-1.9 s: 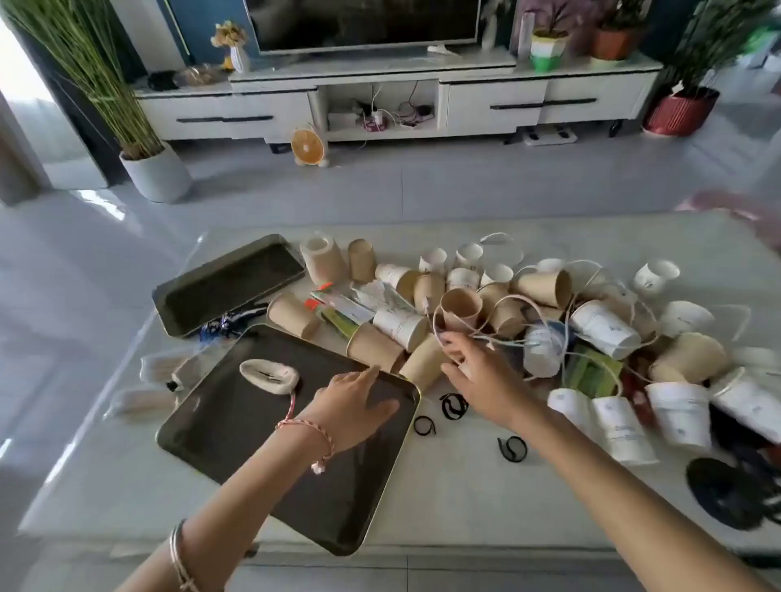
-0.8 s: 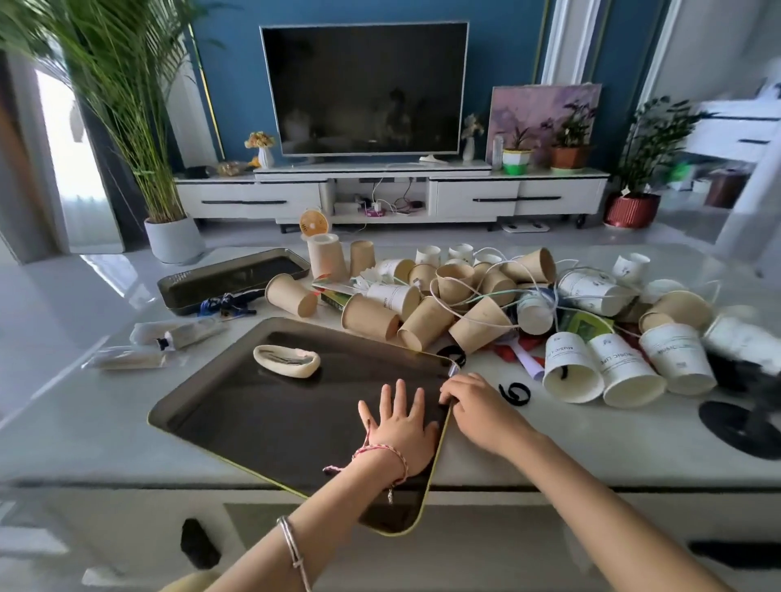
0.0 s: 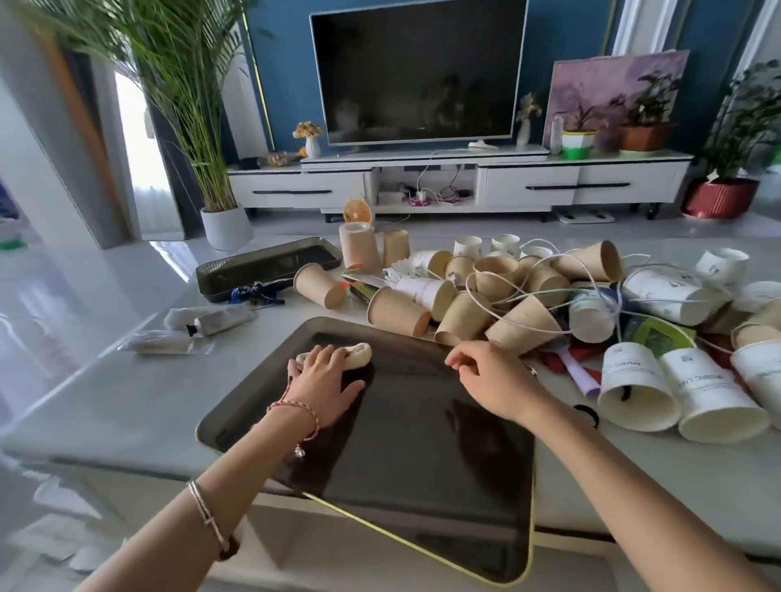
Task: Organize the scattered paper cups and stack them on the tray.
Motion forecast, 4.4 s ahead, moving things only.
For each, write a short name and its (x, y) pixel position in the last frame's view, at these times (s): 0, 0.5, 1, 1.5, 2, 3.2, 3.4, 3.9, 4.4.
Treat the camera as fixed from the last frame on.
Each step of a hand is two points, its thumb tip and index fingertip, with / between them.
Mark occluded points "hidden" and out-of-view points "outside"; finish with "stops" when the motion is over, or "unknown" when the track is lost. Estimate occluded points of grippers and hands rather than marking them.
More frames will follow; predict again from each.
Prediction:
large dark tray with gold rim: (384, 433) (384, 433) (384, 433) (381, 429) (341, 433) stops
cream oval band: (342, 358) (331, 345) (280, 368) stops
brown paper cup: (463, 319) (463, 319) (450, 322) (446, 316) (445, 328) (480, 365) (480, 365) (496, 375) (493, 374)
brown paper cup: (398, 312) (398, 312) (398, 312) (398, 312) (398, 312) (413, 256) (480, 305) (480, 342) (483, 340)
brown paper cup: (524, 327) (524, 327) (524, 327) (524, 327) hidden (519, 325) (520, 327) (528, 319) (518, 275)
left hand: (359, 375)/(348, 348) (329, 340)/(328, 319) (400, 385)/(398, 348) (406, 396)/(402, 360) (376, 406)/(370, 368) (400, 260)/(406, 246) (468, 302)/(466, 302) (500, 361)/(484, 369) (494, 367)/(497, 353)
right hand: (463, 362)/(444, 361) (471, 318)/(466, 303) (455, 300)/(462, 285) (447, 294)/(457, 294) (450, 319)/(462, 321) (543, 305)/(551, 287) (536, 309)/(548, 296) (557, 297)/(546, 308) (551, 262)/(551, 263)

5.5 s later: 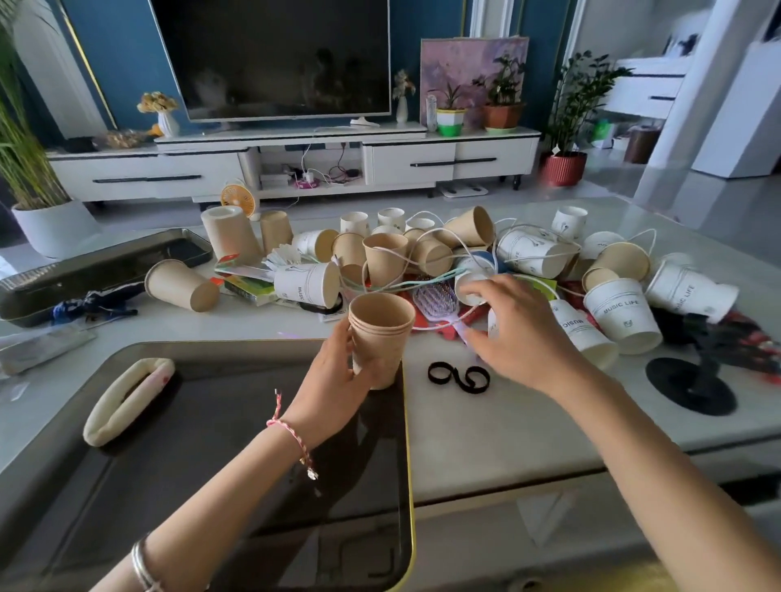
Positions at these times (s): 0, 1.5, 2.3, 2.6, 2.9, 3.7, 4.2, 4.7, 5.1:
brown paper cup: (381, 360) (371, 365) (369, 366) (373, 363) (372, 363) (370, 359) (369, 360) (370, 358) (357, 359)
white printed paper cup: (581, 336) (429, 250) (373, 310) (374, 310) (376, 311) hidden hidden hidden hidden
white printed paper cup: (522, 340) (522, 340) (522, 340) (520, 346) (450, 239) (369, 315) (369, 312) (370, 310) hidden
white printed paper cup: (624, 315) (624, 315) (624, 315) (624, 315) (624, 315) (624, 315) (612, 303) (540, 281) (364, 296)
left hand: (378, 362)/(367, 314) (369, 368)/(346, 310) (380, 375)/(356, 326) (386, 368)/(354, 325) (381, 366)/(356, 318) (393, 362)/(353, 301) (395, 361)/(354, 304) (397, 359)/(356, 302) (398, 361)/(364, 303)
right hand: (460, 324)/(463, 291) (453, 262)/(438, 227) (422, 280)/(439, 249) (540, 336)/(513, 306) (476, 242)/(464, 206) (506, 267)/(501, 254) (596, 307)/(657, 283) (505, 279)/(544, 237) (341, 305)/(378, 281)

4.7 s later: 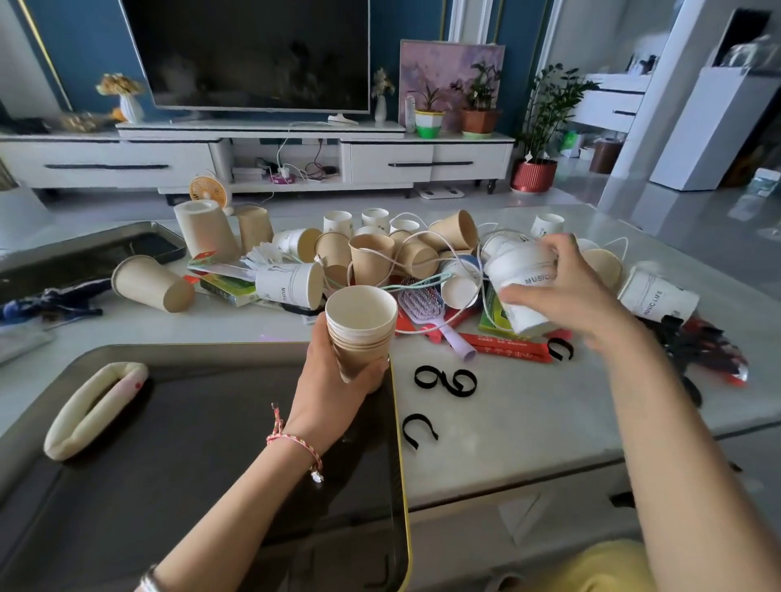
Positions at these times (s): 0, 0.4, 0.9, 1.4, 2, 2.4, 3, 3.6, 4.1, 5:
brown paper cup: (361, 363) (351, 365) (366, 363) (370, 364) (369, 363) (370, 360) (372, 365) (355, 370) (334, 372) (363, 373)
white printed paper cup: (527, 287) (351, 298) (360, 309) (359, 310) (359, 314) (357, 313) hidden hidden hidden hidden
brown paper cup: (371, 259) (371, 259) (366, 257) (361, 246) (405, 243) (386, 229) (357, 305) (357, 300) (334, 296) hidden
brown paper cup: (151, 284) (151, 284) (151, 284) (151, 284) (151, 284) (151, 284) (151, 284) (167, 283) (170, 270) (366, 293)
left hand: (387, 364)/(346, 305) (388, 366)/(353, 306) (383, 364)/(342, 302) (385, 365)/(346, 305) (386, 367)/(345, 307) (385, 365)/(344, 302) (384, 375)/(323, 301) (174, 266)/(143, 260) (147, 224)/(141, 232) (382, 311)/(370, 329)
right hand: (495, 284)/(532, 243) (332, 308)/(369, 284) (398, 251)/(381, 242) (375, 257)/(376, 264) (416, 250)/(406, 252) (394, 217)/(373, 217) (358, 277)/(347, 268) (322, 309)/(354, 263) (299, 312)/(337, 258) (393, 331)/(399, 275)

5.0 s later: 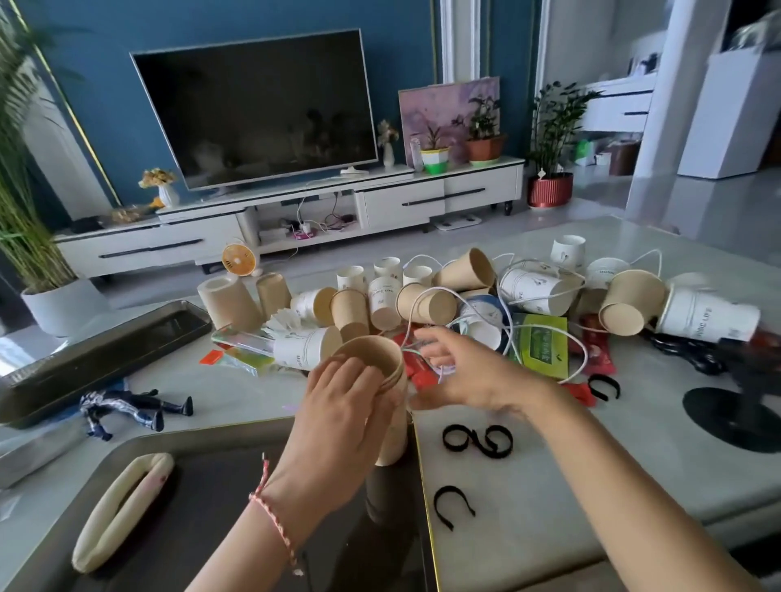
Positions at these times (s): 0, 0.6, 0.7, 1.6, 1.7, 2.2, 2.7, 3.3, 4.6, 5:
brown paper cup: (371, 364) (359, 352) (362, 347) hidden hidden hidden hidden hidden hidden hidden
brown paper cup: (427, 304) (423, 306) (425, 308) (360, 359) (360, 359) (360, 359) (360, 359) hidden hidden hidden
white printed paper cup: (306, 349) (306, 349) (306, 349) (306, 349) (306, 349) (252, 391) (294, 283) (358, 324) hidden hidden
brown paper cup: (466, 272) (466, 272) (466, 272) (466, 272) (466, 272) (466, 272) (466, 272) (466, 272) (380, 330) (375, 343)
left hand: (389, 383)/(381, 401) (402, 387)/(403, 380) (404, 384)/(400, 343) (331, 310)/(343, 278) (285, 305)/(290, 273) (244, 395)/(242, 370) (269, 278)/(274, 271) (325, 296)/(325, 317) (344, 317)/(365, 311) (345, 326)/(353, 293)
right hand: (408, 396)/(409, 332) (411, 311)/(429, 300) (415, 315)/(431, 299) (376, 344)/(374, 286) (368, 338)/(351, 298) (380, 329)/(357, 331) (432, 290)/(414, 300) (497, 276)/(485, 269) (351, 368)/(338, 357) (509, 296)/(501, 281)

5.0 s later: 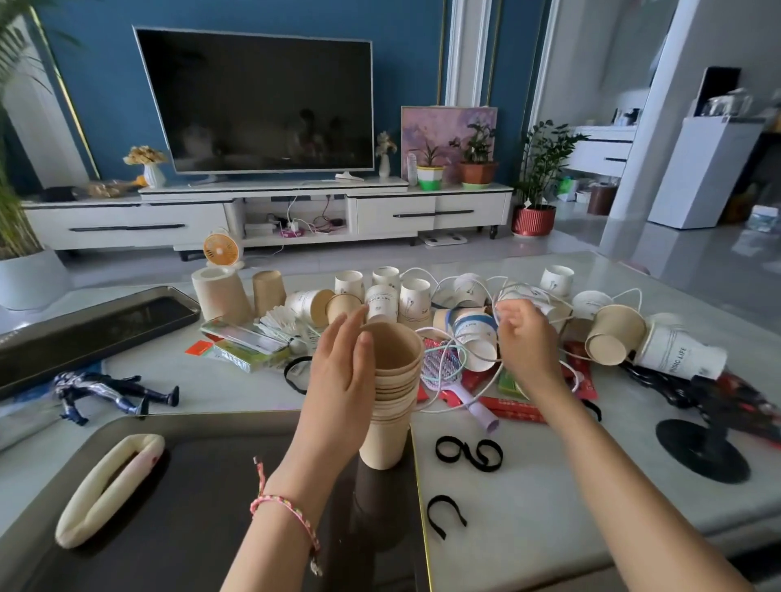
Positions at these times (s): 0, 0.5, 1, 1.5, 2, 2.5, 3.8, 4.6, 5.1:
white printed paper cup: (533, 303) (519, 310) (458, 255) (255, 361) (314, 416) (315, 422) (295, 463) (308, 453) (305, 456)
white printed paper cup: (476, 339) (476, 339) (476, 339) (476, 339) (471, 340) (469, 303) (300, 415) (311, 407) (308, 408)
brown paper cup: (444, 322) (444, 322) (444, 322) (444, 322) (444, 322) (444, 322) hidden (454, 321) (422, 256)
left hand: (363, 329)/(370, 298) (361, 335)/(376, 314) (367, 303)/(333, 256) (273, 340)/(257, 329) (350, 417)/(331, 380) (342, 417)/(323, 380) (278, 380)/(286, 368) (286, 377)/(284, 368) (285, 378)/(290, 369)
right hand: (510, 317)/(503, 302) (511, 329)/(543, 312) (444, 300)/(457, 234) (474, 292)/(471, 279) (472, 308)/(464, 299) (483, 284)/(477, 287) (412, 288)/(401, 276) (468, 312)/(468, 311) (444, 243)/(429, 217)

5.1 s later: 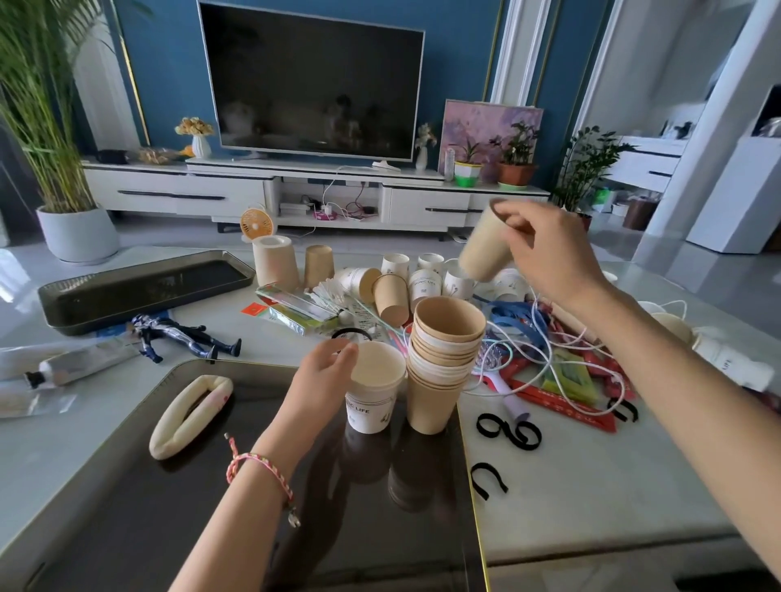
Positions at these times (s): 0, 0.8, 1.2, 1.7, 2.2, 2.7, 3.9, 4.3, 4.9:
brown paper cup: (488, 242) (367, 358) (367, 358) (367, 358) (367, 358) (367, 358) (367, 358) hidden hidden
brown paper cup: (392, 299) (392, 299) (392, 299) (392, 301) (392, 261) (367, 316) (367, 352) (367, 352) hidden
white printed paper cup: (425, 286) (425, 286) (425, 286) (425, 286) (425, 286) (425, 286) (427, 299) (387, 263) (374, 360)
left hand: (354, 338)/(354, 333) (325, 308)/(351, 325) (365, 319)/(368, 312) (368, 326)/(380, 320) (341, 315)/(354, 317) (312, 313)/(344, 332) (345, 308)/(365, 319) (313, 297)/(349, 316) (327, 287)/(359, 307)
right hand: (514, 231)/(501, 206) (375, 294)/(361, 283) (434, 282)/(429, 280) (385, 286)/(387, 263) (400, 246)/(398, 245) (365, 326)/(373, 327) (414, 281)/(412, 275) (382, 232)/(388, 239) (374, 252)/(382, 266)

